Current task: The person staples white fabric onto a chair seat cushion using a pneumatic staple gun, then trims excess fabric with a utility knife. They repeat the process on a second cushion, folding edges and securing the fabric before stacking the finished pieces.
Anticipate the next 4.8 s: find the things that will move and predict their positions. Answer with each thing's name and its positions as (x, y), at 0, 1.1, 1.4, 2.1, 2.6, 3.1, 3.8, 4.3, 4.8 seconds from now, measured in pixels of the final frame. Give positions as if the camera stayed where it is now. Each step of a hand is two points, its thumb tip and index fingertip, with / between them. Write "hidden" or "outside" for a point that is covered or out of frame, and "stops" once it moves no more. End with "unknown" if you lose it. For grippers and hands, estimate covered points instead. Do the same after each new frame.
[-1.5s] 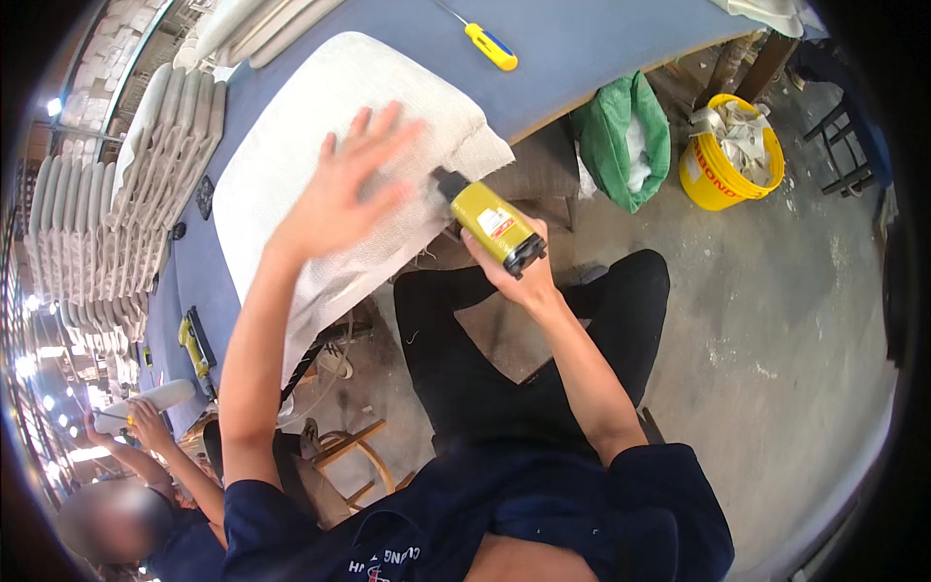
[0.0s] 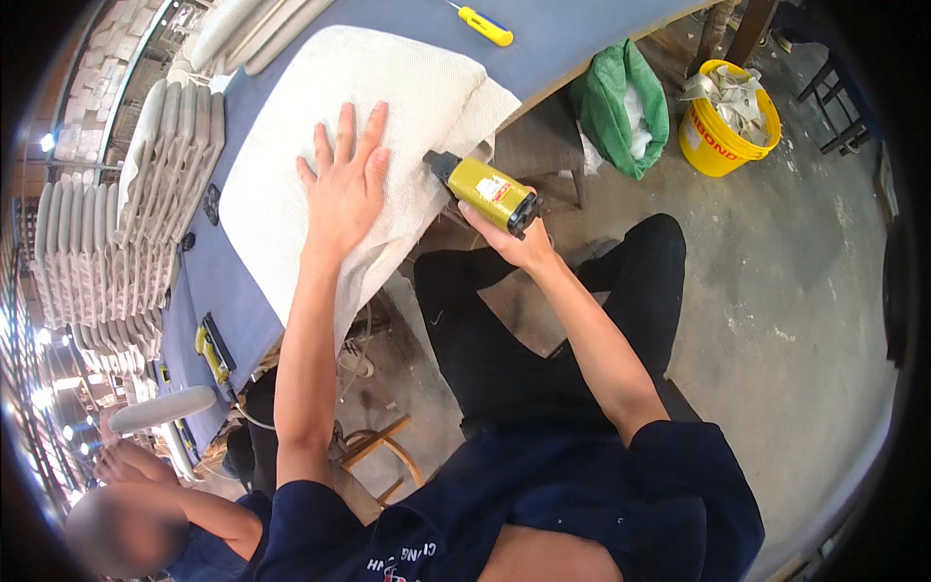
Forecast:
seat cushion covered in white fabric: (356, 160) (354, 166) (344, 161) (346, 165) (334, 175) (352, 184) (349, 182) (344, 179) (275, 220)
yellow and black pneumatic staple gun: (487, 194) (476, 210) (482, 216) (440, 267) (483, 217) (480, 222) (448, 275) (461, 286) outside
left hand: (384, 156)/(381, 113) (349, 149)/(346, 106) (391, 198)/(387, 151) (387, 225)/(386, 157) (375, 282)/(362, 280) (351, 166)/(345, 127) (375, 237)/(390, 184) (377, 243)/(355, 179) (303, 340)/(269, 325)
right hand: (460, 214)/(462, 198) (449, 231)/(458, 211) (454, 233)/(461, 219) (431, 275)/(432, 252) (449, 238)/(459, 226) (448, 236)/(456, 223) (426, 285)/(427, 264) (435, 298)/(442, 276) outside

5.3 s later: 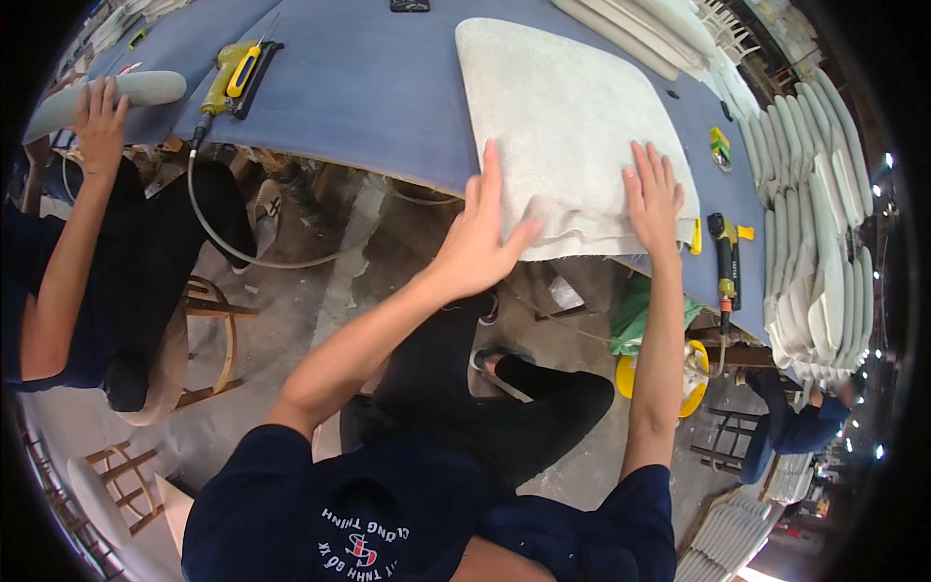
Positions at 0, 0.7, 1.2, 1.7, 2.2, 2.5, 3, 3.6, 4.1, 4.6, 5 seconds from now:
seat cushion covered in white fabric: (575, 138) (522, 131) (547, 158) (549, 169) (561, 171) (569, 173) (612, 171) (615, 184) (593, 224) (595, 210) (594, 191)
yellow and black pneumatic staple gun: (726, 259) (726, 259) (726, 259) (726, 259) (726, 259) (726, 259) (726, 259) (726, 252) (568, 371) (547, 344) (569, 337)
left hand: (524, 217)/(481, 149) (499, 261)/(493, 269) (536, 307)/(521, 308) (532, 316)/(520, 314) (514, 281)/(519, 238) (515, 269)/(555, 208) (515, 270)/(551, 203) (528, 259)/(564, 203) (530, 258)/(562, 202) (522, 253)/(566, 207) (519, 250)/(557, 202)
right hand: (624, 176)/(637, 150) (532, 213)/(540, 185) (591, 296)/(588, 294) (530, 281)/(538, 279) (532, 278)/(533, 265) (533, 283)/(534, 264) (518, 289)/(527, 267) (717, 260)/(733, 247) (540, 365)/(554, 342) (520, 343)/(540, 313) (535, 333)/(553, 314)

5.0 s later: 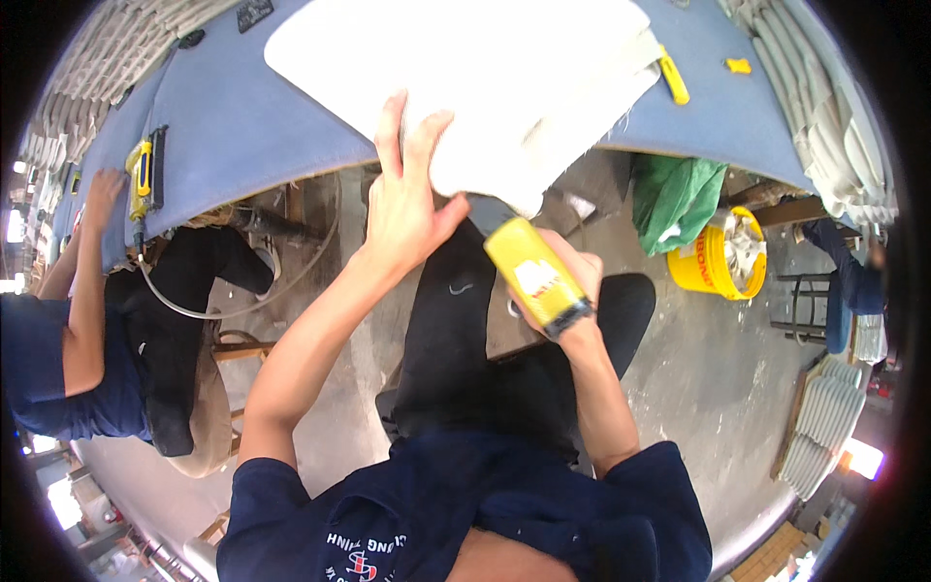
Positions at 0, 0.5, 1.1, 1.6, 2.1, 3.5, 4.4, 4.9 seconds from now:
seat cushion covered in white fabric: (468, 76) (455, 44) (458, 60) (468, 76) (458, 69) (476, 84) (476, 73) (481, 47)
yellow and black pneumatic staple gun: (534, 271) (732, 107) (726, 114) (726, 114) (726, 114) (525, 270) (561, 263) (743, 106)
left hand: (449, 187)/(447, 112) (448, 189)/(433, 122) (458, 199)/(442, 116) (461, 204)/(437, 117) (460, 198)/(437, 118) (430, 208)/(458, 134) (444, 203)/(452, 126) (463, 200)/(460, 121)
right hand: (507, 274)/(520, 243) (718, 113)/(738, 102) (511, 193)/(487, 205) (479, 216)/(471, 215) (535, 197)/(540, 206) (481, 272)/(492, 252) (521, 269)/(545, 222) (714, 100)/(733, 96)

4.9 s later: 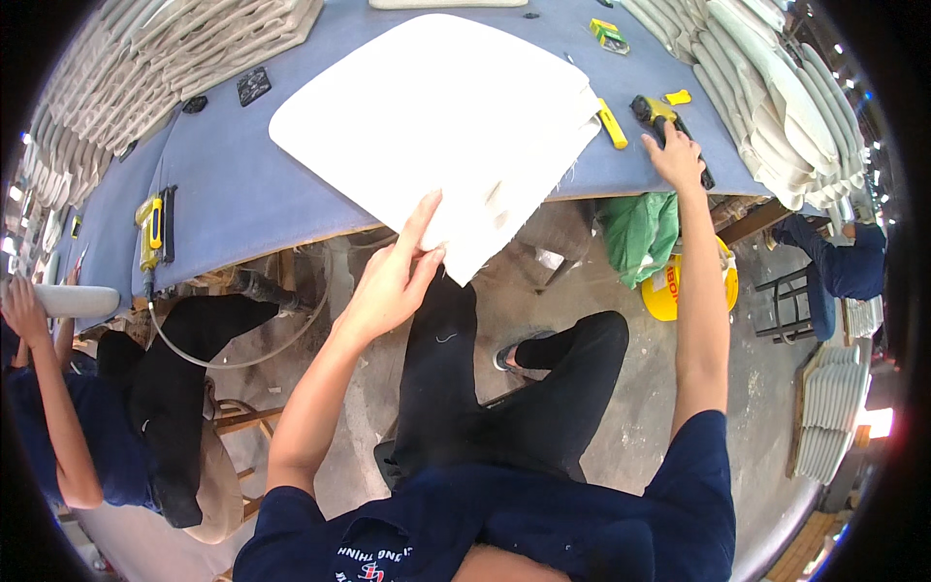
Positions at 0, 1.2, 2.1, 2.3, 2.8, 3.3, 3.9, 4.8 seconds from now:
seat cushion covered in white fabric: (439, 131) (437, 157) (431, 159) (432, 162) (437, 138) (429, 143) (430, 156) (432, 137)
yellow and black pneumatic staple gun: (669, 134) (653, 133) (653, 133) (653, 133) (653, 133) (670, 135) (496, 305) (542, 253)
left hand: (434, 258)/(427, 194) (437, 255)/(379, 199) (433, 269)/(375, 206) (434, 270)/(378, 201) (427, 259)/(408, 215) (439, 257)/(419, 208) (404, 272)/(409, 218) (425, 263)/(405, 214)
right hand: (644, 136)/(662, 127) (449, 270)/(427, 272) (446, 275)/(420, 280) (442, 278)/(418, 282) (514, 227)/(519, 214) (671, 155)/(690, 133) (465, 326)/(470, 296) (529, 270)/(542, 216)

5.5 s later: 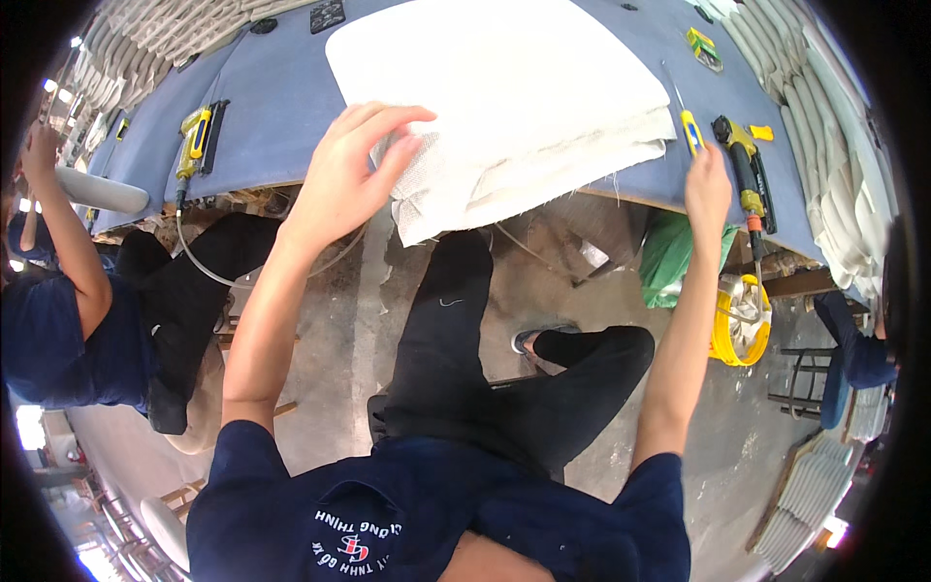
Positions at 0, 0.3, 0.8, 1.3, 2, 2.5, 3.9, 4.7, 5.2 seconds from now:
seat cushion covered in white fabric: (498, 102) (487, 98) (507, 109) (505, 108) (503, 107) (510, 99) (498, 86) (495, 81) (503, 94)
yellow-handled screwdriver: (689, 128) (597, 278) (501, 302) (495, 314) (481, 294) (483, 258) (543, 222) (727, 141) (681, 146)
left hand: (411, 144)/(428, 112) (478, 157)/(489, 94) (484, 189)/(495, 99) unknown
right hand: (704, 155)/(708, 149) (574, 296)/(581, 276) (505, 323)/(490, 326) (505, 324)/(480, 340) (489, 295)/(471, 323) (474, 262)/(473, 268) (539, 224)/(549, 216) (724, 160)/(740, 154) (549, 224)/(520, 222)

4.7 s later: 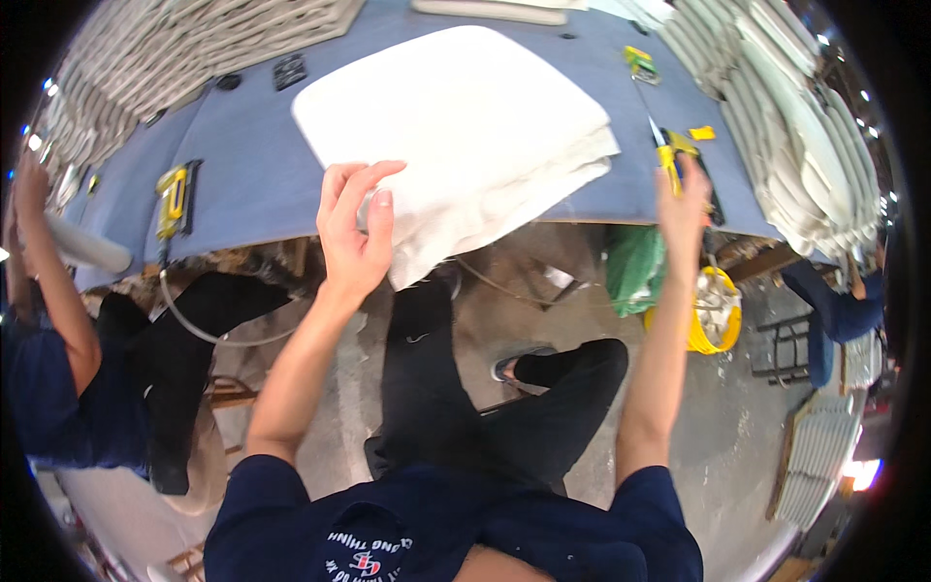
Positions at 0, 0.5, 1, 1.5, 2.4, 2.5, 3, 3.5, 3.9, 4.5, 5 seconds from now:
seat cushion covered in white fabric: (454, 138) (460, 146) (473, 155) (468, 166) (470, 147) (467, 146) (472, 138) (462, 144) (467, 171) (451, 183) (454, 155)
yellow and black pneumatic staple gun: (698, 172) (698, 172) (698, 172) (698, 172) (698, 172) (698, 172) (698, 172) (678, 164) (652, 275) (502, 306) (554, 325)
yellow-handled screwdriver: (665, 154) (624, 169) stops
left hand: (379, 195)/(391, 170) (459, 256)/(428, 192) (453, 258)/(417, 193) (451, 256)/(406, 199) (460, 258)/(420, 200) (466, 256)/(422, 198) (462, 255)/(439, 214) (464, 245)/(448, 203) (455, 257)/(427, 210) (419, 268)/(413, 214) (390, 252)/(380, 209)
right hand: (664, 172)/(679, 162) (512, 258)/(486, 259) (481, 253)/(461, 274) (474, 274)/(448, 282) (477, 279)/(452, 278) (474, 276)/(453, 281) (472, 282)/(471, 289) (677, 179)/(689, 155) (628, 286)/(635, 261) (473, 324)/(476, 290) (515, 332)/(525, 303)

